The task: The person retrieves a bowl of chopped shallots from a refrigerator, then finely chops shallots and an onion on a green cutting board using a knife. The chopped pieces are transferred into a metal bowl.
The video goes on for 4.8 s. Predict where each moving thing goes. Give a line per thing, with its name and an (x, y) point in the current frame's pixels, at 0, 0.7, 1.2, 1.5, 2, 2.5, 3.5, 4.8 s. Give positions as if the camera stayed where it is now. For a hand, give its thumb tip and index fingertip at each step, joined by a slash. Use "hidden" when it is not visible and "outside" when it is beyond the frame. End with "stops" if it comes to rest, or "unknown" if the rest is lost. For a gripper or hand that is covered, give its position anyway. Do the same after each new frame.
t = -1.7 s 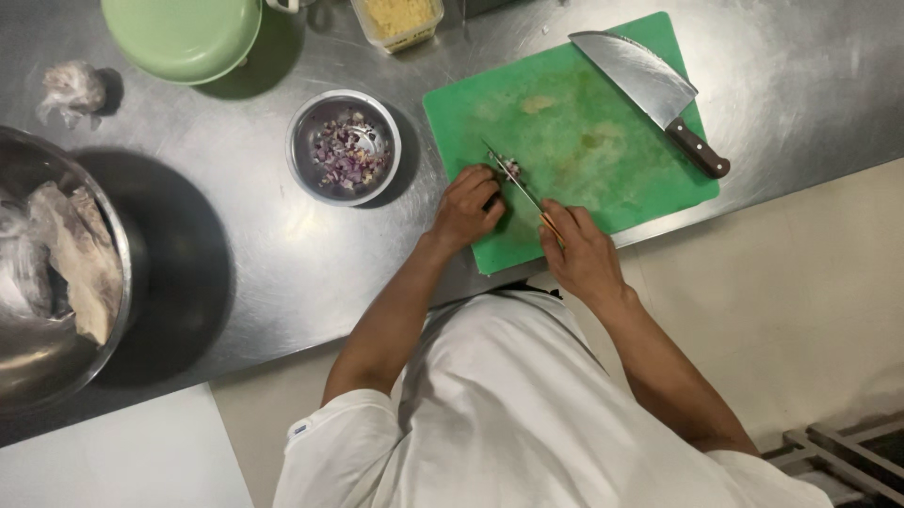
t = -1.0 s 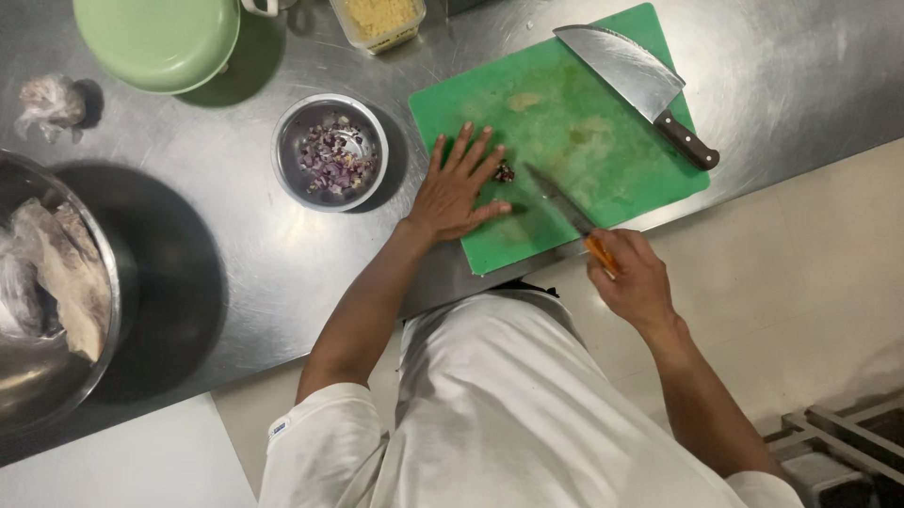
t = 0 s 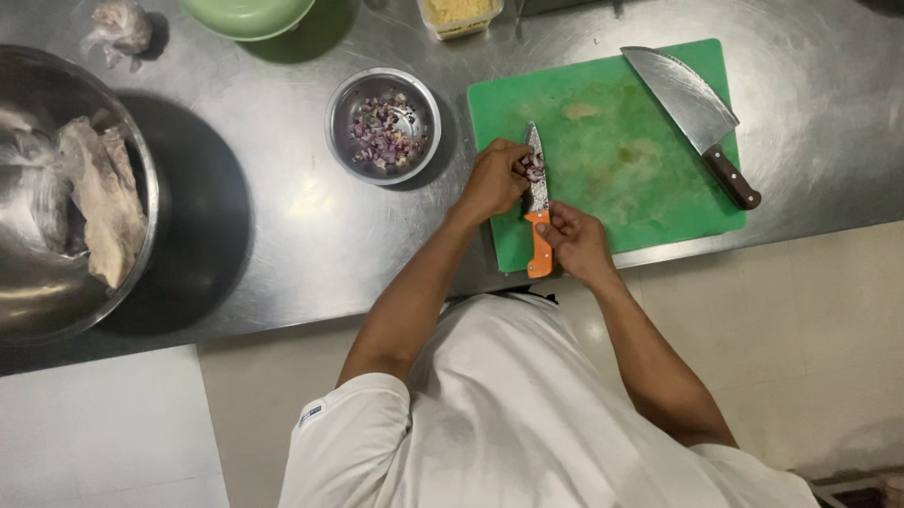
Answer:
orange-handled knife: (538, 202) (416, 129) (451, 133) (543, 131) (570, 192) (518, 174) (583, 128) outside
small metal bowl of chopped shallots: (383, 127) (383, 127) (383, 127) (383, 127) (383, 127) (383, 127) (388, 127) (798, 212)
small pile of chopped shallot pieces: (533, 165) (385, 133) hidden hidden hidden hidden hidden hidden
left hand: (521, 183)/(530, 153) (376, 146)/(373, 135) (436, 160)/(404, 113) (404, 129)/(387, 101) (536, 173)/(529, 159) (496, 140)/(491, 139) (368, 161)/(354, 160) (737, 211)/(725, 203)
right hand: (540, 224)/(543, 205) (439, 167)/(433, 143) (466, 147)/(457, 131) (562, 149)/(557, 128) (579, 215)/(581, 198) (525, 198)/(523, 180) (599, 155)/(600, 144) outside

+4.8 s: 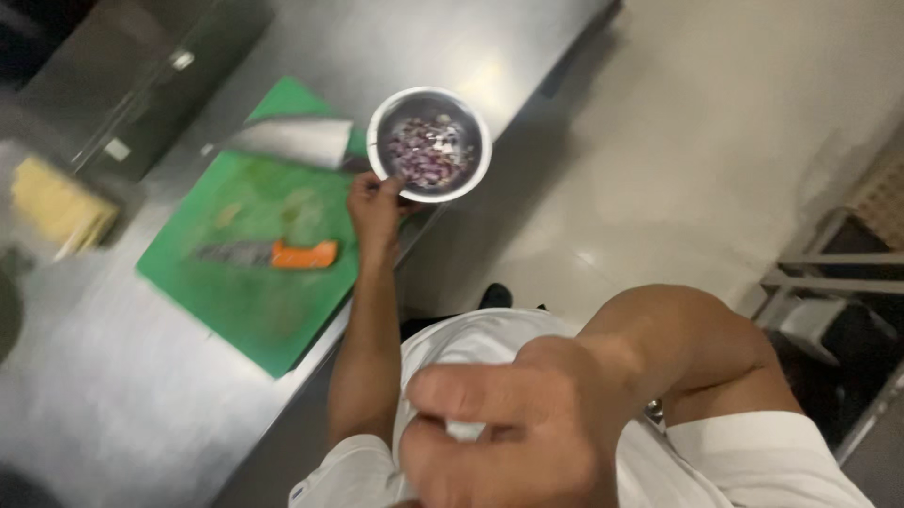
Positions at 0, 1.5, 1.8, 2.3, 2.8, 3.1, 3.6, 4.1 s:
small metal bowl of chopped shallots: (429, 144) (449, 49) stops
left hand: (399, 177)/(390, 177) outside outside outside outside outside outside outside
right hand: (425, 429)/(454, 445) outside outside outside outside outside outside outside

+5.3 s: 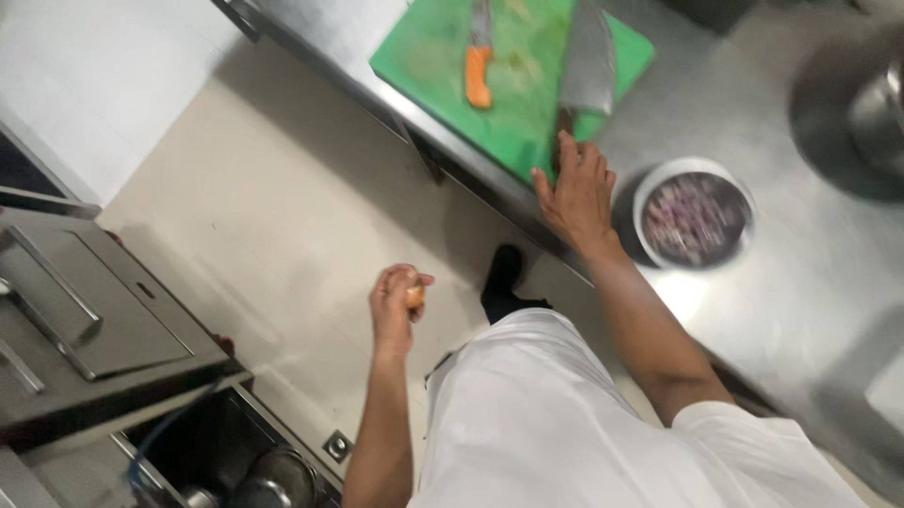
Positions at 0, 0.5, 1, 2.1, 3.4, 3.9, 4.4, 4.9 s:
orange-handled knife: (479, 49) (479, 49) (532, 65) outside outside outside outside outside
yellow onion: (412, 294) (404, 87) (484, 52) outside outside outside outside outside
left hand: (411, 271)/(410, 266) (404, 94)/(412, 100) (487, 32)/(502, 49) outside outside outside outside outside
right hand: (539, 175)/(564, 136) (517, 75)/(533, 62) (512, 89)/(557, 69) outside outside outside outside outside

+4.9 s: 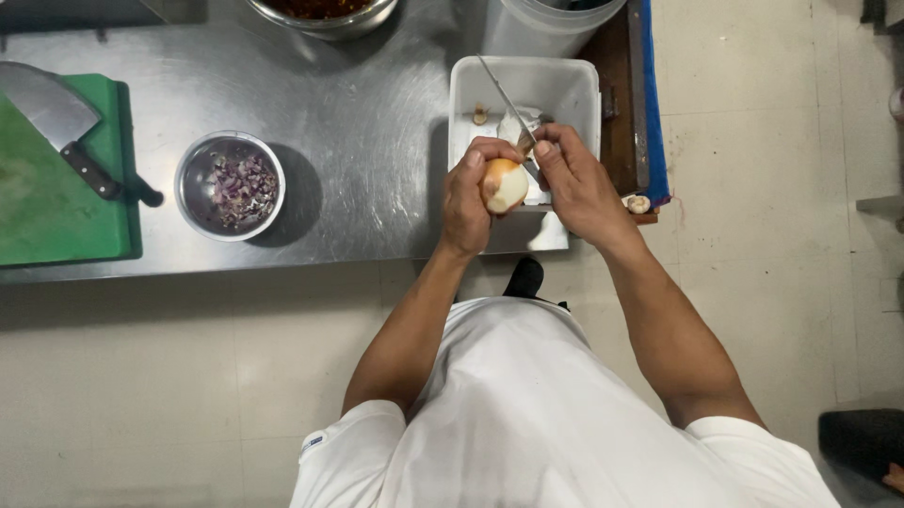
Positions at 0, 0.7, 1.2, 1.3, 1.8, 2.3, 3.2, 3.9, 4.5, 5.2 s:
orange-handled knife: (520, 124) (564, 155) (506, 181) (504, 181) (539, 156) (551, 129) (537, 148) (550, 144) (534, 145) (555, 138)
yellow onion: (503, 185) (498, 164) (502, 153) (501, 153) (505, 159) (494, 150) (519, 164) (506, 155) (518, 163) (514, 169)
left hand: (468, 151)/(514, 163) (491, 157)/(508, 134) (466, 137)/(496, 137) (468, 137)/(496, 135) (468, 132)/(500, 136) (473, 152)/(502, 125) (523, 188)/(518, 142) (512, 178)/(493, 135) (526, 192)/(511, 137) (517, 195)/(504, 145)
right hand: (545, 142)/(538, 139) (592, 150)/(559, 160) (516, 211)/(529, 158) (517, 211)/(528, 156) (564, 171)/(542, 152) (573, 153)/(559, 143) (570, 187)/(563, 152) (568, 178)/(578, 129) (558, 185)/(545, 154) (579, 159)/(563, 144)

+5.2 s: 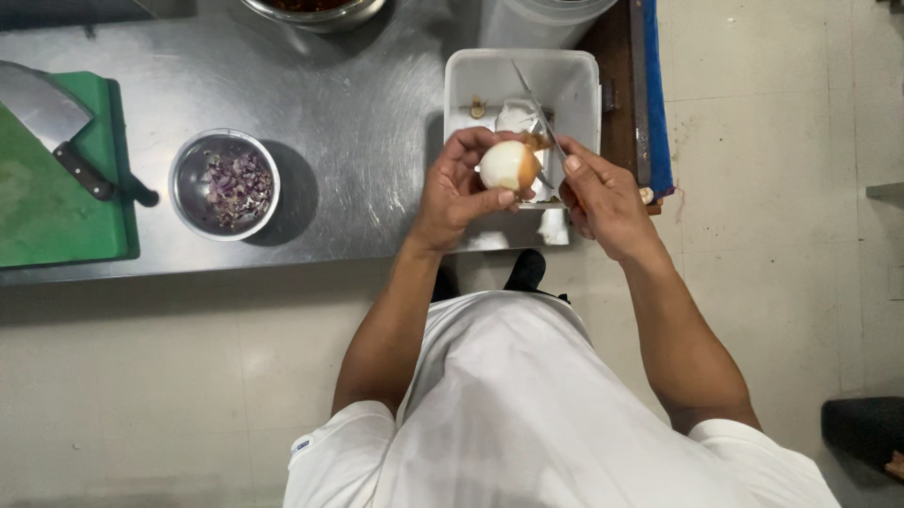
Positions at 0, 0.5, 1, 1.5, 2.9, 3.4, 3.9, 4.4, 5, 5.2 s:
orange-handled knife: (549, 134) (514, 174) (561, 154) (582, 156) hidden (774, 180) (515, 182) (508, 160) (552, 125) (544, 153)
yellow onion: (507, 168) (512, 154) (503, 167) (493, 158) (490, 165) (492, 153) (511, 151) (505, 165) (506, 170) (504, 157)
left hand: (511, 195)/(497, 143) (525, 183)/(495, 138) (510, 191)/(489, 142) (506, 180)/(492, 129) (506, 183)/(489, 130) (504, 176)/(483, 127) (524, 186)/(499, 125) (523, 186)/(499, 137) (512, 195)/(498, 142) (517, 180)/(500, 130)
right hand: (574, 156)/(558, 139) (531, 207)/(542, 151) (588, 157)/(549, 147) (610, 138)/(566, 130) outside (846, 160)/(768, 82) (531, 214)/(547, 147) (526, 201)/(533, 151) (579, 147)/(556, 133) (562, 187)/(579, 126)

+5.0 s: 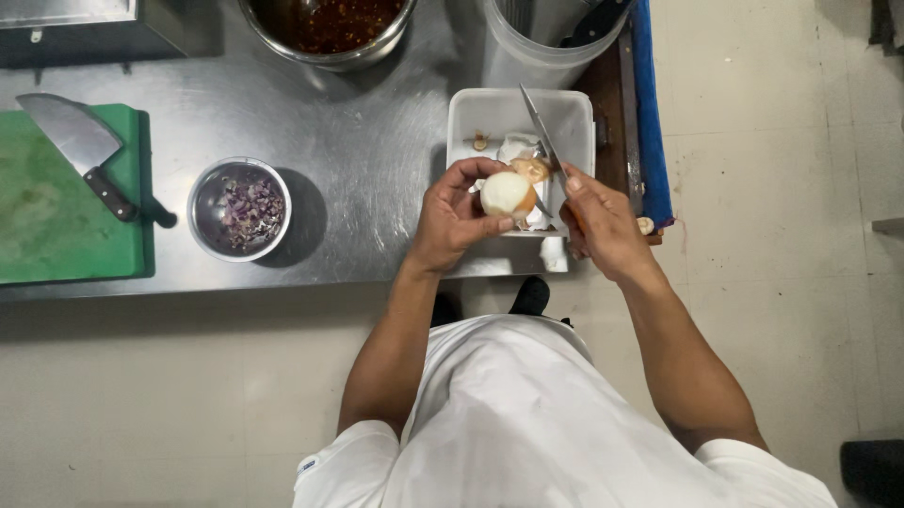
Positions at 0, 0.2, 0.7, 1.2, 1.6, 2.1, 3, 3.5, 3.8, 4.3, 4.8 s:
orange-handled knife: (551, 155) (542, 181) (514, 184) (550, 143) (574, 177) (528, 214) (526, 186) (531, 214) (527, 202) (526, 174) (531, 216)
yellow onion: (507, 196) (506, 184) (507, 196) (501, 191) (484, 174) (499, 178) (516, 196) (498, 178) (513, 194) (519, 195) (500, 187)
left hand: (511, 220)/(500, 170) (517, 206)/(503, 159) (523, 214)/(508, 168) (498, 212)/(498, 162) (487, 181)/(487, 149) (501, 196)/(493, 153) (530, 225)/(504, 167) (500, 202)/(490, 156) (514, 216)/(509, 169) (520, 222)/(503, 166) (491, 197)/(498, 161)
right hand: (576, 177)/(555, 163) (559, 213)/(576, 157) (534, 221)/(538, 174) (580, 172)/(558, 158) (592, 209)/(575, 174) (548, 246)/(548, 202) (546, 223)/(538, 194) (550, 242)/(549, 196) (546, 233)/(548, 190) (549, 211)/(535, 188) (554, 244)/(547, 221)

